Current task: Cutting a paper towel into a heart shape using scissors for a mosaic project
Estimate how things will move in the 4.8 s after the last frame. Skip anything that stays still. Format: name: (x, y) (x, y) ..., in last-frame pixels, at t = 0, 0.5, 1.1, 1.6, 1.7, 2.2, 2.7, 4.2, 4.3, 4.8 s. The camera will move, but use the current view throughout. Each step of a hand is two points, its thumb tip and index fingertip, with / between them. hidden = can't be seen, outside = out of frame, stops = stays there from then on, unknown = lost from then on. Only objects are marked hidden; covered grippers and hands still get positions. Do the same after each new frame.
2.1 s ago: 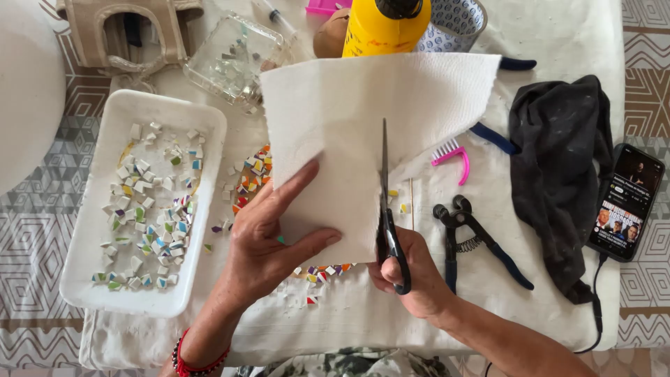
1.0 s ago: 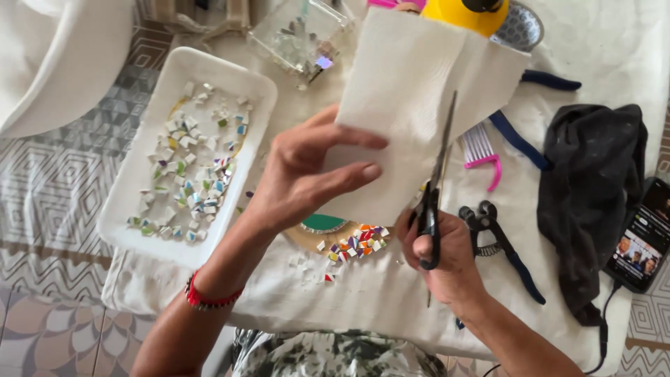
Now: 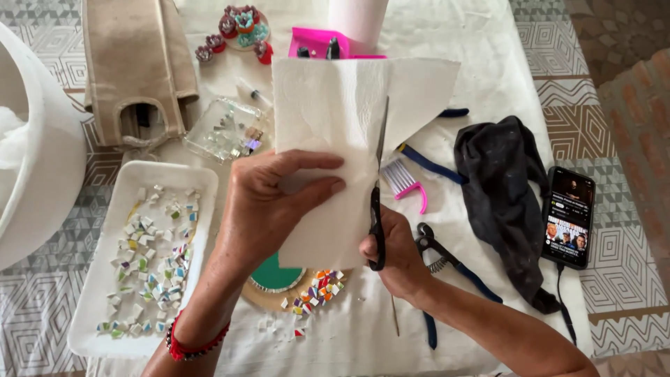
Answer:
black-handled scissors: (377, 191) (355, 198) (372, 210) (376, 212) (375, 213) (372, 212) (372, 203) stops
white paper towel: (340, 141) (301, 142) (287, 157) (294, 170) (295, 168) (297, 177) (300, 171) (306, 178) (308, 178) (315, 180)
left hand: (337, 182)/(337, 167) (289, 180)/(284, 154) (285, 185)/(276, 169) (299, 196)/(283, 182) (300, 192)/(281, 178) (298, 196)/(298, 168) (301, 194)/(303, 159) (317, 196)/(317, 159) (320, 199)/(321, 161) (325, 204)/(329, 167)
right hand: (366, 245)/(351, 232) (371, 253)/(365, 241) (392, 266)/(398, 227) (393, 263)/(406, 226) (394, 266)/(407, 228) (391, 261)/(400, 228) (399, 256)/(419, 210) (395, 249)/(426, 211) (392, 256)/(409, 214) (391, 257)/(421, 210)

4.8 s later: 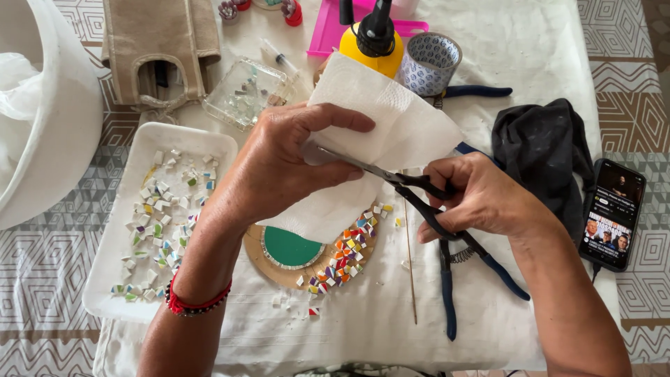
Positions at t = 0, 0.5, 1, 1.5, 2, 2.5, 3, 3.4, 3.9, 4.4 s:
black-handled scissors: (399, 182) (404, 181) (397, 186) (407, 182) (400, 194) (399, 192) (397, 198) (392, 197) (547, 138) (631, 74)
white paper towel: (351, 149) (354, 148) (351, 174) (360, 161) (361, 198) (360, 203) (365, 214) (366, 225) (372, 250) (367, 193)
large white paper towel offcut: hidden hidden hidden hidden hidden hidden hidden hidden (423, 179) (536, 109)
left hand: (360, 176)/(368, 134) (356, 172)/(360, 142) (366, 188)/(376, 148) (361, 180)/(370, 135) (375, 201)/(389, 157) (375, 203)/(394, 153) (382, 214)/(402, 164) (390, 221)/(414, 170) (394, 239)/(424, 200) (370, 178)/(384, 120)
right hand: (421, 241)/(459, 193) (426, 236)/(458, 195) (420, 245)/(440, 204) (429, 235)/(464, 194) (426, 253)/(417, 206) (418, 252)/(429, 218) (415, 254)/(418, 231) (413, 258)/(402, 232) (450, 207)/(461, 151) (568, 76)/(603, 74)

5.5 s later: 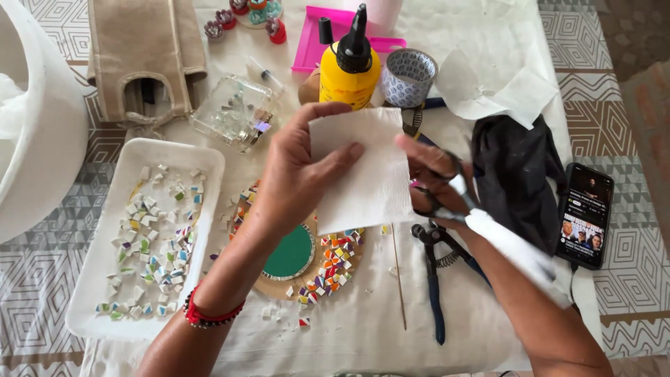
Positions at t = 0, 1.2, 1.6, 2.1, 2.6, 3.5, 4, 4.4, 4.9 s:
black-handled scissors: (476, 218) (520, 192) (521, 196) (519, 195) (521, 188) (419, 191) (380, 185) stops
white paper towel: (361, 171) (398, 130) (401, 131) (403, 133) (371, 151) (292, 111) (307, 120) (334, 133) (335, 132)
left hand: (359, 146)/(350, 114) (383, 156)/(370, 172) (383, 159)/(364, 174) (377, 156)/(361, 168) (388, 169)/(368, 170) (327, 129)/(317, 110) (343, 141)/(332, 128) (367, 155)/(355, 140) (367, 156)/(358, 142)
right hand: (415, 186)/(403, 145) (431, 146)/(441, 152) (434, 143)/(454, 141) (442, 135)/(441, 136) (426, 152)/(416, 155) (405, 228)/(404, 203) (361, 248)/(367, 203) (359, 248)/(373, 198) (360, 245)/(376, 207)

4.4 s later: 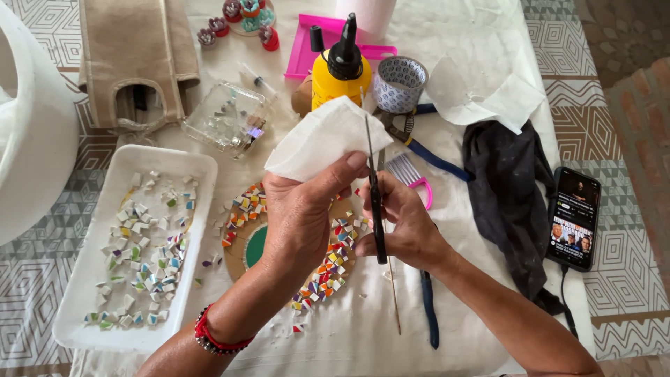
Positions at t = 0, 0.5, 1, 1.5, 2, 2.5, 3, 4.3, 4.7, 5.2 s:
white paper towel: (327, 138) (328, 137) (323, 133) (319, 134) (321, 134) (310, 129) (315, 136) (311, 135) (320, 139) (316, 136)
left hand: (359, 160)/(347, 145) (359, 161)/(350, 146) (359, 159)/(348, 140) (347, 149)/(336, 135) (351, 151)/(337, 136) (343, 147)/(329, 130) (345, 156)/(332, 137) (344, 144)/(326, 106) (356, 155)/(340, 130) (353, 156)/(337, 127)
right hand: (352, 252)/(366, 202) (354, 249)/(369, 211) (348, 239)/(374, 214) (349, 246)/(368, 215) (349, 243)/(370, 213) (352, 244)/(366, 217) (354, 242)/(370, 210) (346, 241)/(361, 217) (350, 242)/(361, 204) (349, 243)/(366, 218)

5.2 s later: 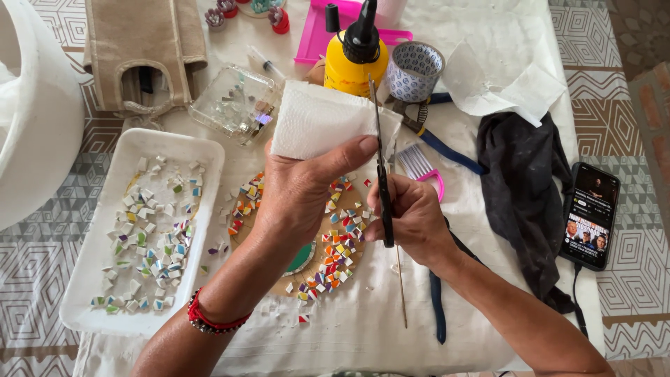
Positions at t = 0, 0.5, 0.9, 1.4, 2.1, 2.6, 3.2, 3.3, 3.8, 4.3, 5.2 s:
black-handled scissors: (382, 170) (379, 175) (381, 170) (381, 172) (381, 169) (404, 185) (434, 197) (430, 190) (449, 172) (503, 176) (475, 138)
white paper towel: (330, 123) (324, 123) (322, 120) (314, 116) (319, 120) (354, 139) (364, 148) (358, 139) (371, 131) (372, 141) (386, 185)
left hand: (369, 145)/(352, 114) (362, 131)/(350, 98) (363, 132)/(348, 97) (359, 134)/(348, 105) (365, 142)/(348, 129) (394, 163)/(375, 154) (400, 168)/(392, 153) (388, 159)/(384, 147) (384, 163)/(366, 120) (371, 144)/(352, 151) (394, 192)/(397, 144)
right hand: (359, 235)/(377, 210) (362, 240)/(373, 203) (363, 235)/(383, 194) (360, 234)/(401, 206) (360, 235)/(405, 206) (384, 245)/(430, 226) (414, 228)/(441, 234) (415, 231)/(441, 236) (466, 207)/(483, 214) (502, 218)/(543, 180) (412, 173)/(453, 153)

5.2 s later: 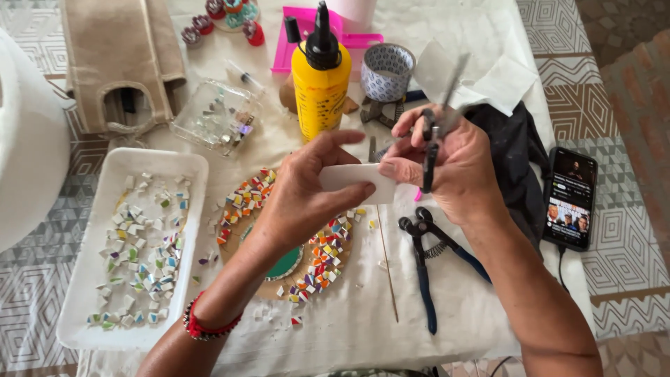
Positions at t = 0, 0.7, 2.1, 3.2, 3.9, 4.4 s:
black-handled scissors: (437, 131) (377, 172) (361, 171) stops
white paper towel: (358, 182) (291, 128) (302, 131) (300, 138) (310, 150) (303, 153)
left hand: (367, 189)/(366, 142) (302, 126)/(268, 102) (320, 134)/(294, 101) (322, 145)/(303, 103) (323, 139)/(318, 157) (321, 142)/(319, 156)
right hand: (382, 169)/(418, 146) (390, 223)/(364, 197) (357, 229)/(367, 205) (357, 223)/(373, 204) (347, 226)/(371, 197) (350, 228)/(381, 204)

